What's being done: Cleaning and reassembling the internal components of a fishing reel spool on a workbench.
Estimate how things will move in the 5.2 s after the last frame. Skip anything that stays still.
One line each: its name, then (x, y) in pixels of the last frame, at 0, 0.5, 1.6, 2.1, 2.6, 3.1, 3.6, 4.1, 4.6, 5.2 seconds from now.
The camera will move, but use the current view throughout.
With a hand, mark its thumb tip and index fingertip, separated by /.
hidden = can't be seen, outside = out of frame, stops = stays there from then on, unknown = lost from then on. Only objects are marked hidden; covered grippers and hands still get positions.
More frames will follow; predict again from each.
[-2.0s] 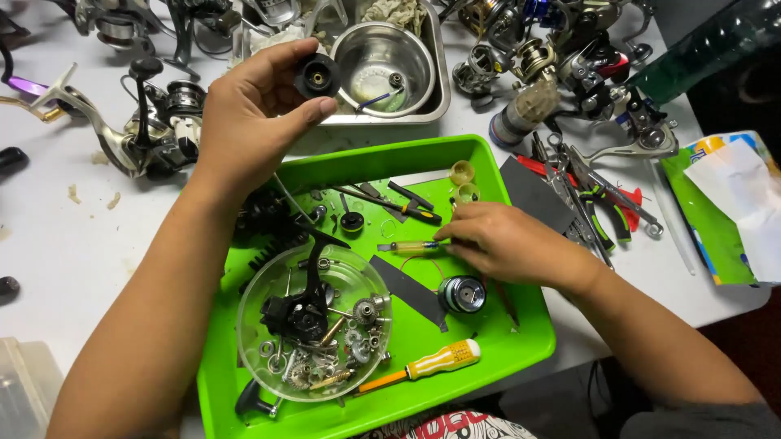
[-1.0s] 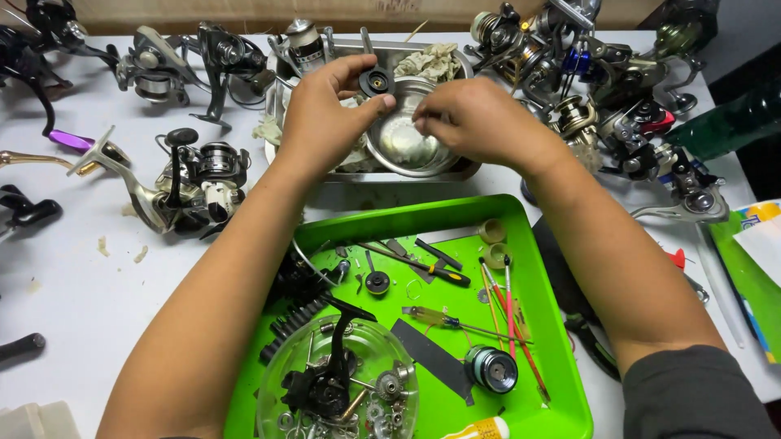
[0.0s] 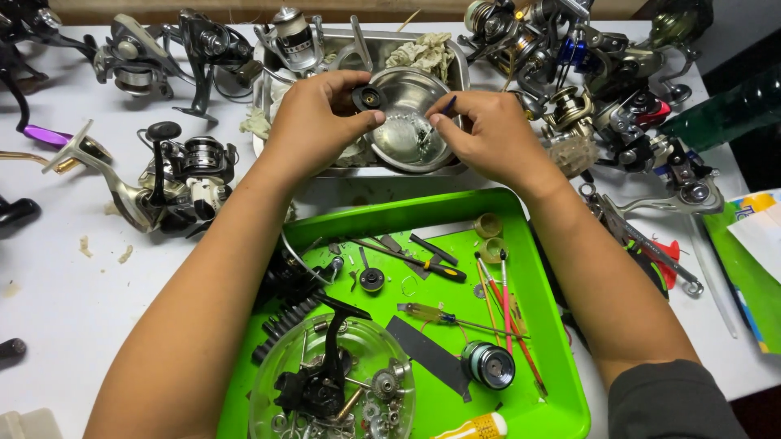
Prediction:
round black drag knob: (369, 98) (370, 93) (371, 90) (369, 91) (369, 90) (369, 91) (367, 113) (377, 117) stops
blue-handled small brush: (444, 112) (451, 104) (450, 108) (444, 123) (458, 112) (453, 117) (450, 116) (451, 97) (418, 110) (420, 111)
left hand: (382, 118)/(371, 78) (384, 115)/(373, 71) (384, 111)/(373, 64) (382, 112)/(372, 67) (382, 111)/(372, 67) (382, 111)/(372, 66) (374, 138)/(376, 91) (385, 142)/(384, 95) stops
right hand: (434, 118)/(426, 119) (449, 103)/(443, 103) (445, 109)/(439, 107) (432, 125)/(427, 125) (450, 109)/(445, 110) (443, 116)/(437, 117) (438, 121)/(433, 121) (444, 95)/(438, 90) (407, 109)/(404, 108) (412, 110)/(405, 108)

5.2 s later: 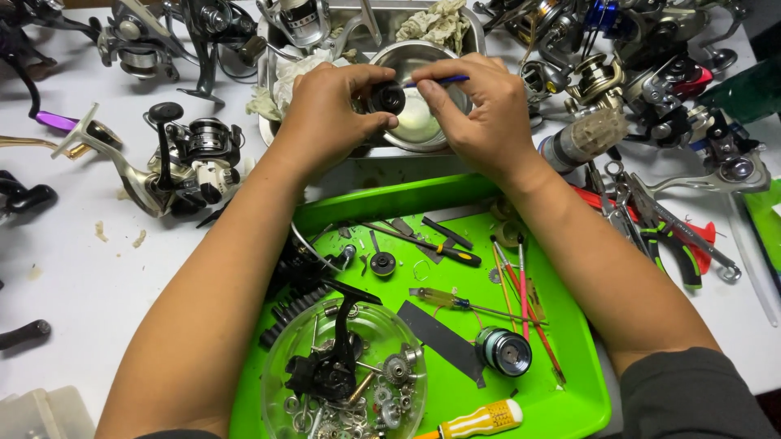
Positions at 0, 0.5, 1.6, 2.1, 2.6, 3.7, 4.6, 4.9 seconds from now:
blue-handled small brush: (430, 82) (431, 87) (452, 76) (429, 100) (438, 95) (435, 83) (429, 85) (428, 85)
right hand: (422, 83)/(415, 81) (417, 89)/(416, 86) (451, 72)/(443, 70) (416, 100)/(417, 99) (429, 91)/(430, 95) (429, 80)/(425, 81) (421, 87)/(420, 76) (424, 86)/(424, 82)

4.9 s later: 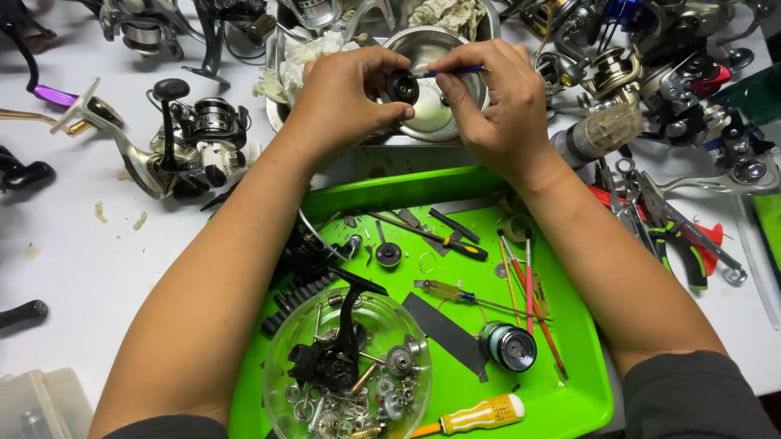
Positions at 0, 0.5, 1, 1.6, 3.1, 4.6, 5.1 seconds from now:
blue-handled small brush: (444, 72) (441, 73) (442, 72) (476, 56) (450, 78) (452, 75) (446, 82)
right hand: (440, 73)/(440, 69) (438, 74)/(438, 71) (435, 75)/(432, 70) (476, 46)/(472, 46) (437, 81)/(435, 78) (443, 75)/(443, 72) (432, 82)/(433, 79)

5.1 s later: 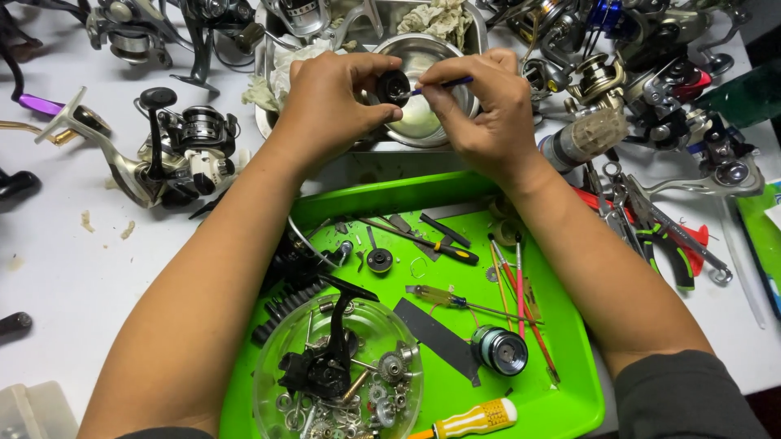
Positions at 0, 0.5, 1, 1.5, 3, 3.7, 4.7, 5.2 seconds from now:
round black drag knob: (393, 88) (394, 88) (392, 82) (395, 79) (397, 77) (392, 69) (399, 82) (404, 83)
blue-handled small brush: (434, 88) (437, 88) (454, 68) (455, 78) (445, 86) (462, 68) (463, 61) (464, 56)
left hand: (401, 116)/(401, 65) (401, 116)/(402, 66) (398, 111)/(401, 59) (375, 96)/(412, 59) (396, 102)/(402, 50) (392, 92)/(393, 39) (398, 105)/(402, 60) (401, 106)/(407, 63)
right hand: (421, 88)/(422, 85) (426, 89)/(425, 86) (453, 67)/(449, 66) (449, 73)/(450, 72) (439, 85)/(437, 87) (456, 69)/(453, 65) (463, 56)/(459, 53) (463, 52)/(460, 48)

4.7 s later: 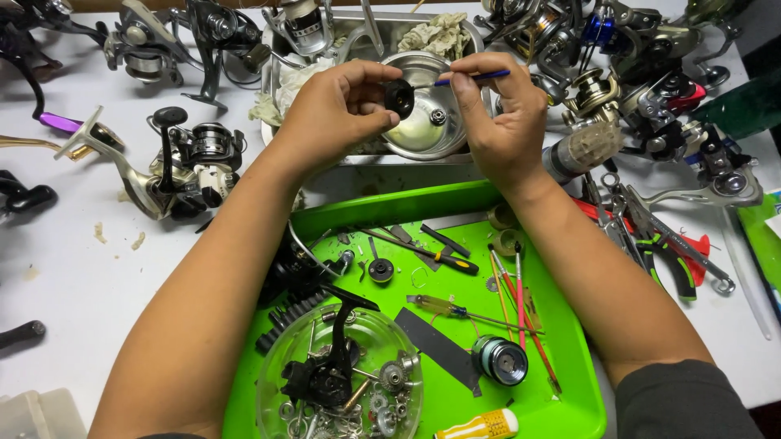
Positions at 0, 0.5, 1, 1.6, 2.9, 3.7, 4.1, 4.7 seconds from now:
round black drag knob: (399, 98) (403, 99) (401, 99) (398, 94) (391, 79) stops
blue-handled small brush: (459, 79) (460, 74) (455, 84) (446, 92) (438, 96) (462, 79) (448, 94) (462, 74)
left hand: (398, 120)/(402, 77) (401, 121)/(407, 80) (404, 122)/(404, 81) (399, 121)/(403, 78) (385, 86)/(392, 53) (384, 89)/(390, 51) (377, 83)/(389, 54) (387, 94)/(393, 53)
right hand: (459, 74)/(455, 71) (459, 71)/(456, 67) (449, 82)/(447, 75) (439, 94)/(437, 85) (431, 96)/(430, 91) (463, 72)/(458, 73) (440, 99)/(436, 102) (463, 70)/(459, 68)

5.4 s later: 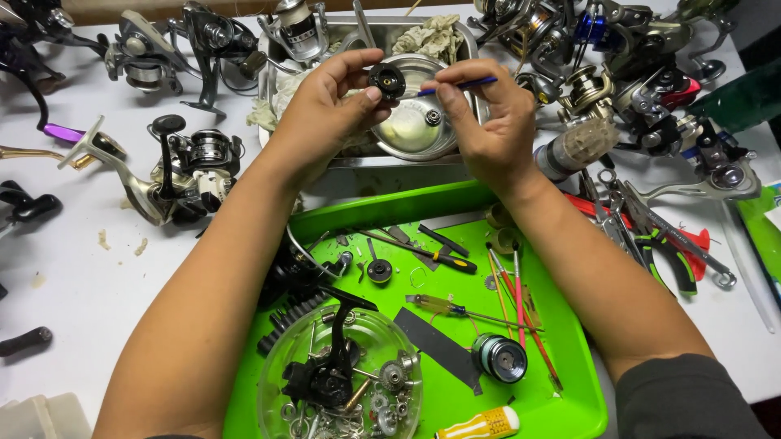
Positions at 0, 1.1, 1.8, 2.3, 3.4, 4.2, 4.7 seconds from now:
round black drag knob: (387, 83) (399, 99) (397, 99) (397, 102) (384, 87) (399, 95) (399, 111)
left hand: (378, 92)/(381, 57) (395, 110)/(401, 75) (397, 116)/(397, 79) (398, 117)/(401, 82) (375, 104)/(382, 61) (396, 119)/(404, 72) (399, 136)/(412, 89)
right hand: (440, 87)/(440, 79) (451, 73)/(449, 69) (448, 78)/(448, 73) (438, 93)/(435, 87) (458, 70)/(454, 67) (448, 76)/(444, 72) (446, 80)/(442, 77)

